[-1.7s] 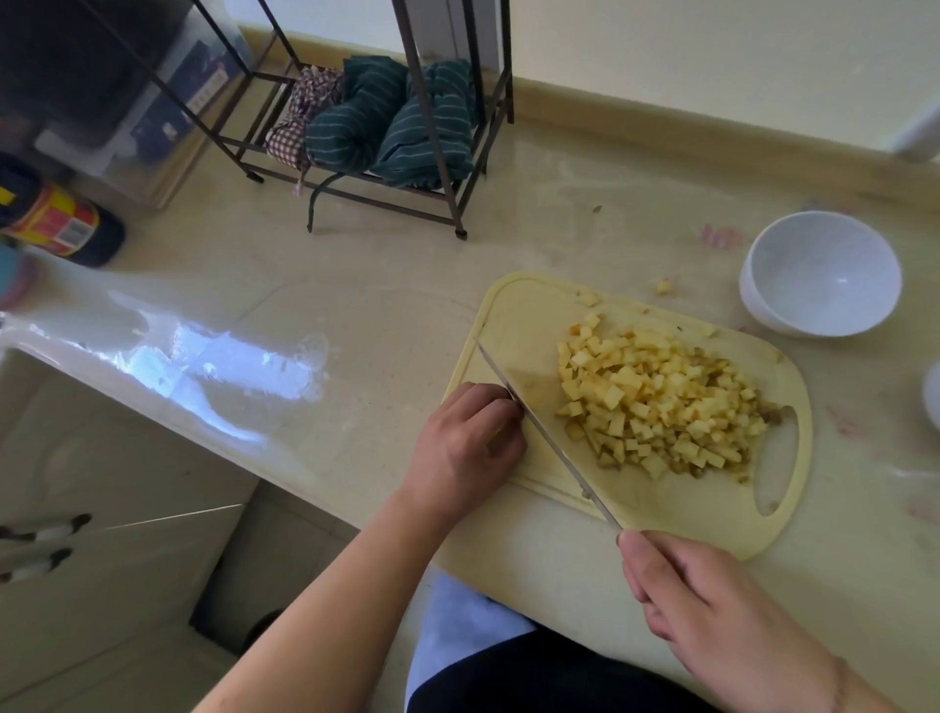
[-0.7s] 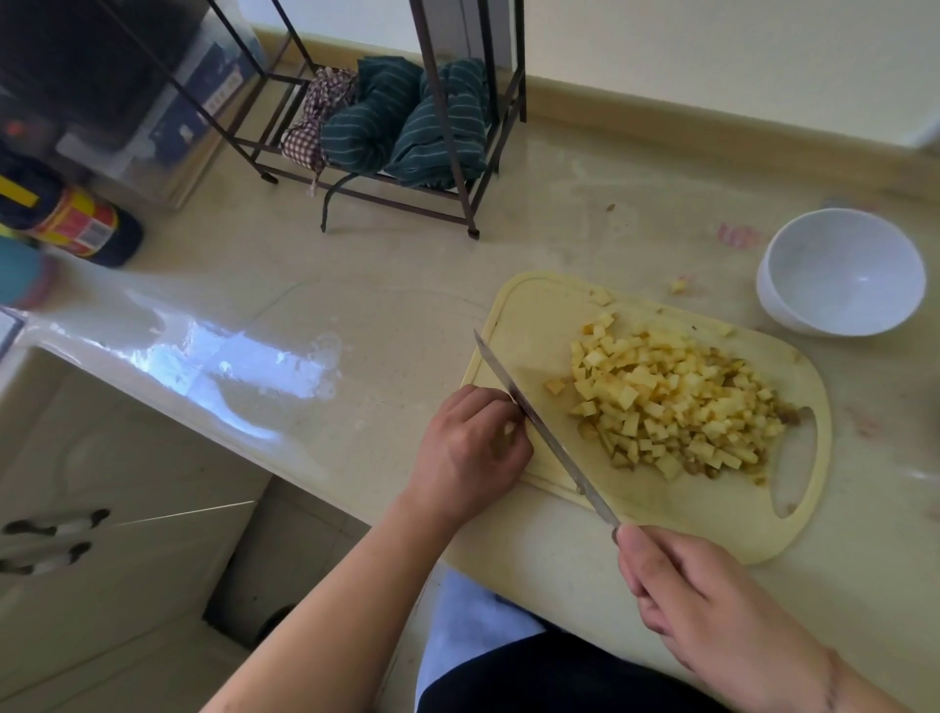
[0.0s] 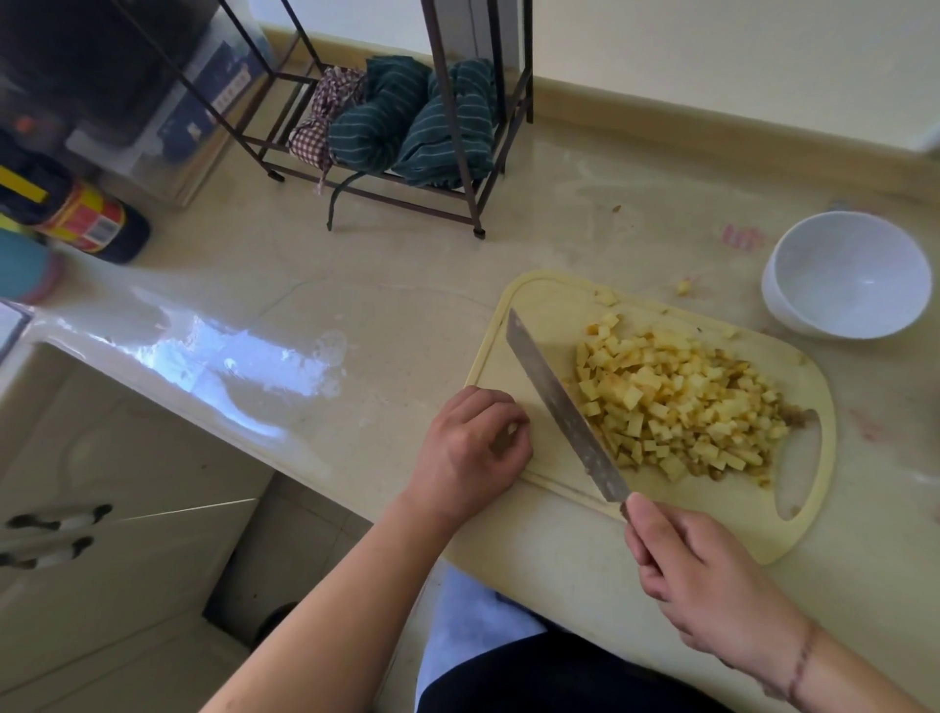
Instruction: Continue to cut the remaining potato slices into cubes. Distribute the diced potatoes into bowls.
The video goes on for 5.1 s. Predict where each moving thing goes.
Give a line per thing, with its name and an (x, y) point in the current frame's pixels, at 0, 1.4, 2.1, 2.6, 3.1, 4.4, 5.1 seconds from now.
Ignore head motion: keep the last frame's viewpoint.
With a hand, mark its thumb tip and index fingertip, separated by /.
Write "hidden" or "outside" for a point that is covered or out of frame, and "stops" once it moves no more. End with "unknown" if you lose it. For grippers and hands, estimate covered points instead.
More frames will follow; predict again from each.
cleaver with wooden handle: (568, 415) (592, 421) (590, 489) (676, 535) (906, 568) (826, 506) (803, 499)
batch of diced potatoes: (746, 419) (746, 419) (746, 419) (746, 419) (746, 419) (729, 422) (733, 435)
left hand: (519, 416)/(518, 415) (519, 414)/(521, 414) (546, 453)/(542, 439) (613, 294)/(614, 278) (786, 487)/(831, 402) (758, 455)/(757, 367) (772, 460)/(776, 396)
right hand: (625, 499)/(651, 558) (646, 516)/(661, 573) (614, 593)/(634, 558) (715, 711)/(755, 693) (919, 696)/outside (842, 611)/(831, 657) (839, 594)/(843, 639)

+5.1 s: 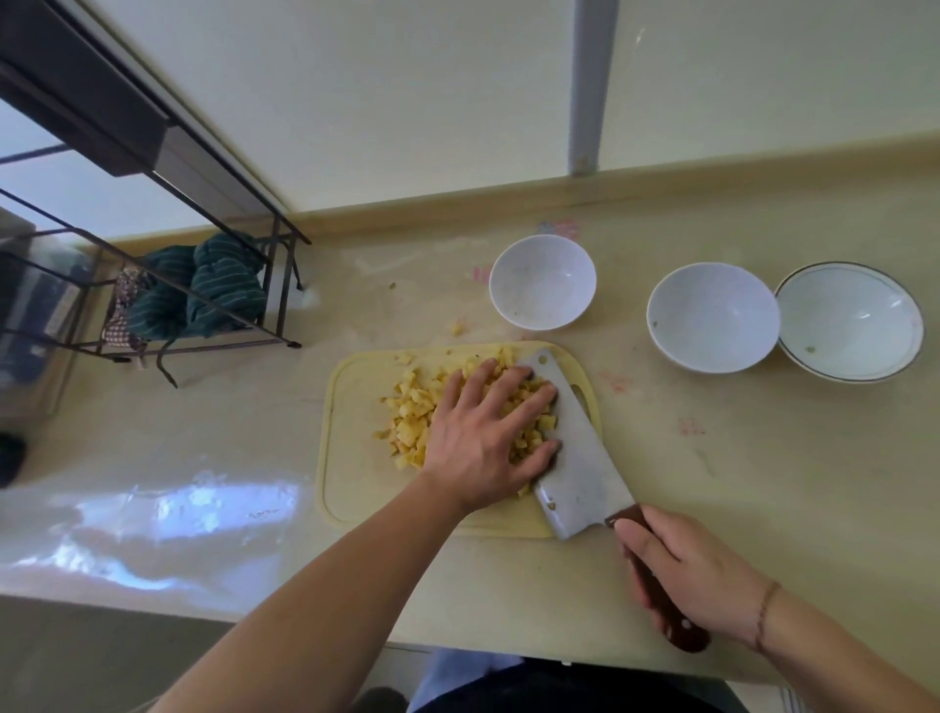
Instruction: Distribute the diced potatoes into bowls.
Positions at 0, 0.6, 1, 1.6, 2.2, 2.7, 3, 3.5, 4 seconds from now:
cleaver with wooden handle: (579, 459) (594, 468) (603, 476) (595, 483) (575, 472) (581, 350) (563, 333) (541, 310) (547, 313)
batch of diced potatoes: (532, 426) (549, 426) (551, 435) (548, 434) (530, 419) (557, 316) (551, 308) (564, 287) (568, 276)
left hand: (550, 437)/(541, 385) (573, 434)/(561, 386) (576, 441)/(565, 396) (568, 438)/(559, 403) (547, 415)/(543, 382) (572, 313)/(578, 290) (567, 306)/(577, 294) (577, 285)/(588, 287) (578, 277)/(584, 281)
right hand: (618, 523)/(637, 558) (642, 537)/(652, 570) (647, 539)/(660, 576) (636, 546)/(651, 585) (628, 551)/(635, 582) (618, 405)/(620, 452) (592, 372)/(590, 426) (567, 339)/(559, 393) (583, 357)/(583, 413)

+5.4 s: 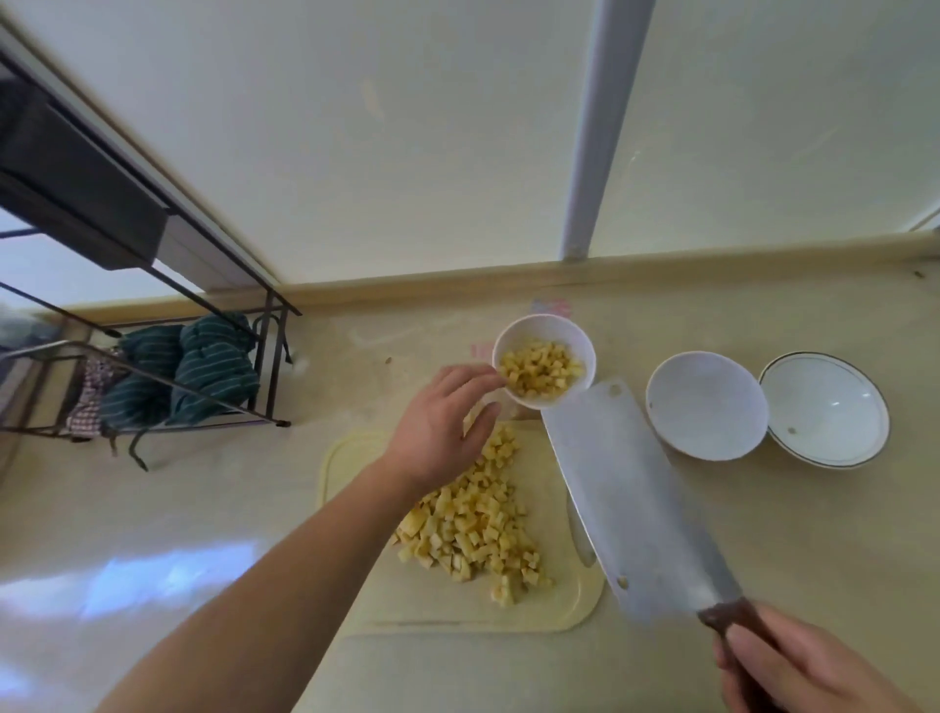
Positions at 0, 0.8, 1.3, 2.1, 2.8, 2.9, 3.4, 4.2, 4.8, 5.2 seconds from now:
cleaver with wooden handle: (632, 500) (588, 555) (549, 546) (557, 568) (572, 566) (577, 566) (643, 553) (762, 481) (770, 443) (780, 444)
batch of diced potatoes: (502, 544) (512, 575) (501, 562) (521, 577) (540, 575) (545, 572) (622, 549) (727, 462) (749, 426) (750, 417)
left hand: (494, 401)/(497, 376) (528, 545)/(514, 469) (542, 560)/(520, 466) (551, 549)/(535, 478) (567, 546)/(548, 470) (571, 543)/(551, 467) (643, 522)/(623, 437) (740, 452)/(723, 421) (776, 402)/(759, 416) (772, 465)/(777, 423)
right hand: (750, 653)/(700, 654) (625, 678)/(610, 683) (565, 647)/(565, 673) (572, 672)/(575, 702) (591, 679)/(592, 702) (598, 678)/(595, 699) (671, 672)/(661, 693) (784, 555)/(757, 594) (794, 489)/(785, 543) (810, 487)/(782, 537)

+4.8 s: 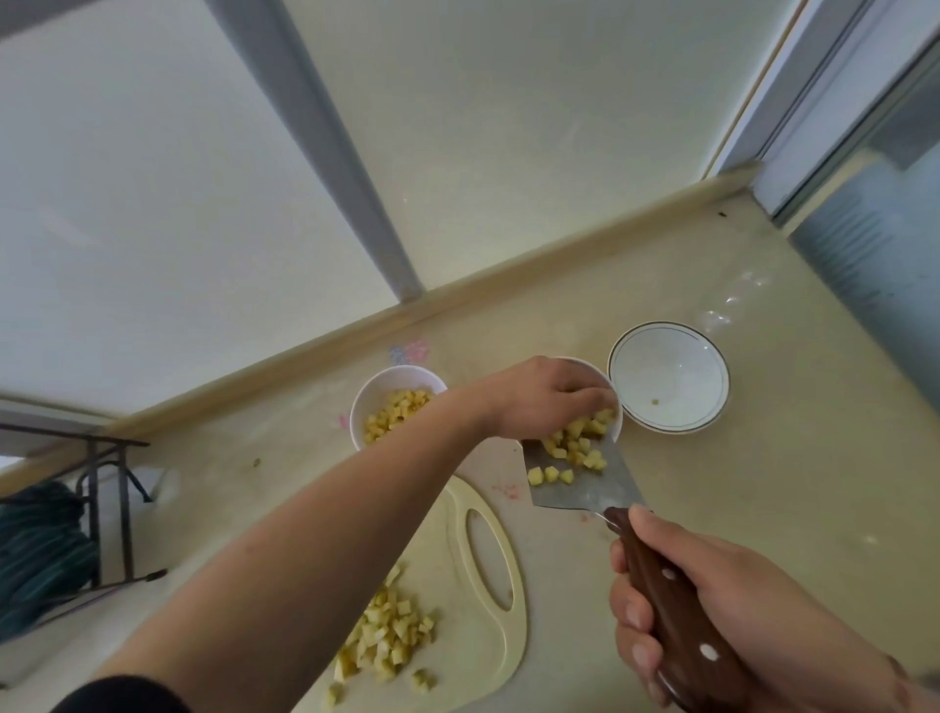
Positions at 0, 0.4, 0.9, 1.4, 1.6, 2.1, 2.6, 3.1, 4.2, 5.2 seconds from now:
cleaver with wooden handle: (582, 468) (582, 473) (578, 480) (592, 507) (615, 526) (622, 551) (634, 564) (513, 610) (428, 607) (437, 635)
batch of diced potatoes: (577, 441) (571, 436) (583, 416) (574, 404) stops
batch of diced potatoes: hidden hidden hidden hidden hidden hidden hidden (378, 646) (383, 622) (419, 617)
left hand: (613, 394)/(612, 406) (608, 474)/(625, 411) (600, 440)/(615, 377) (590, 423)/(611, 362) (587, 414)/(604, 355) (577, 405)/(565, 351) (577, 395)/(563, 340) (321, 539)/(321, 505) (411, 619)/(372, 538) (451, 603)/(414, 529)
right hand: (612, 510)/(611, 574) (613, 513)/(603, 574) (620, 533)/(607, 587) (646, 614)/(645, 687) (665, 611)/outside (700, 660)/(703, 708) (696, 651)/outside outside outside outside

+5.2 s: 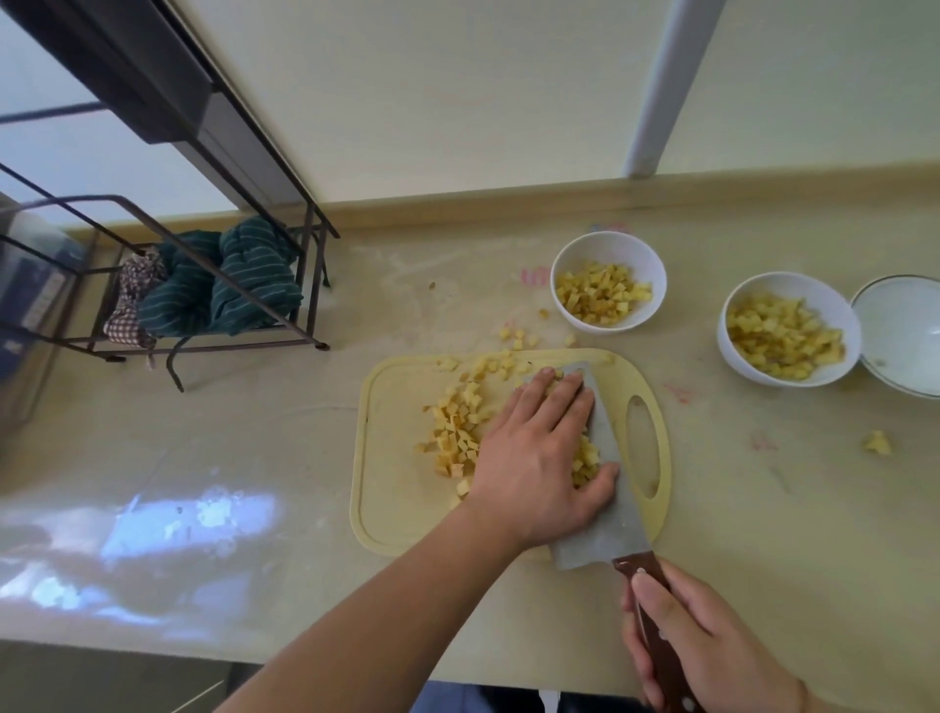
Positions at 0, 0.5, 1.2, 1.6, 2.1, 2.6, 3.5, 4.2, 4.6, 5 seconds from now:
cleaver with wooden handle: (602, 478) (669, 412) (661, 308) (651, 292) (647, 290) (669, 307) (676, 327) (738, 330) (709, 310) (706, 304)
batch of diced potatoes: (583, 459) (639, 363) (643, 290) (624, 302) (636, 286) (637, 280) hidden (616, 285) stops
left hand: (610, 462)/(579, 391) (678, 369)/(634, 300) (679, 299)/(654, 297) (687, 284)/(659, 290) (677, 296)/(670, 296) (662, 286)/(670, 284) (676, 279)/(681, 279) (656, 239)/(669, 222) (707, 310)/(705, 227) (670, 281)/(671, 221)
right hand: (629, 575)/(622, 610) (690, 469)/(688, 530) (684, 348)/(680, 392) (676, 318)/(669, 362) (672, 317)/(661, 356) (704, 354)/(703, 410) (713, 380)/(725, 434) (767, 424)/(818, 497) (727, 373)/(738, 424) (735, 369)/(744, 422)

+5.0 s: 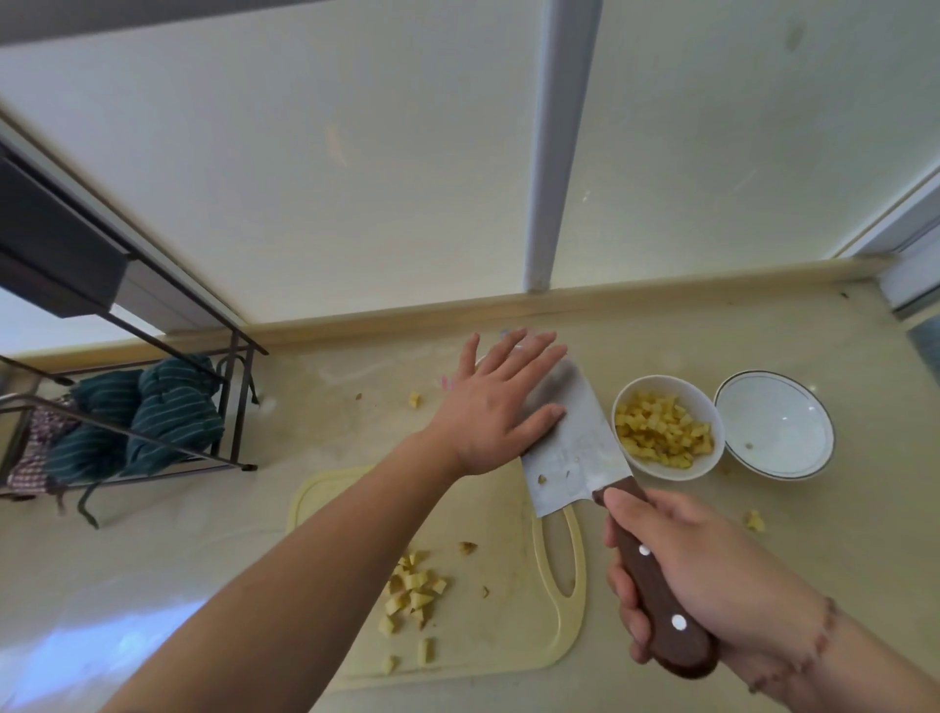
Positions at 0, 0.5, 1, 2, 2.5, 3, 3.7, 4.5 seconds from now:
cleaver with wooden handle: (570, 438) (599, 469) (560, 571) (454, 575) (474, 584) (566, 574) (764, 522) (736, 524)
batch of diced potatoes: (411, 590) (411, 590) (411, 590) (437, 574) hidden hidden hidden (698, 421)
left hand: (555, 400)/(556, 341) (522, 374)/(523, 329) (414, 512)/(410, 450) (456, 578)/(422, 503) (464, 556)/(447, 499) (563, 536)/(533, 470) (746, 454)/(719, 398) (718, 425)/(713, 391)
right hand: (597, 497)/(607, 547) (653, 550)/(675, 603) outside/(601, 708) (471, 689)/outside (479, 695)/outside (575, 699)/outside (780, 599)/(756, 631) (768, 610)/(775, 659)

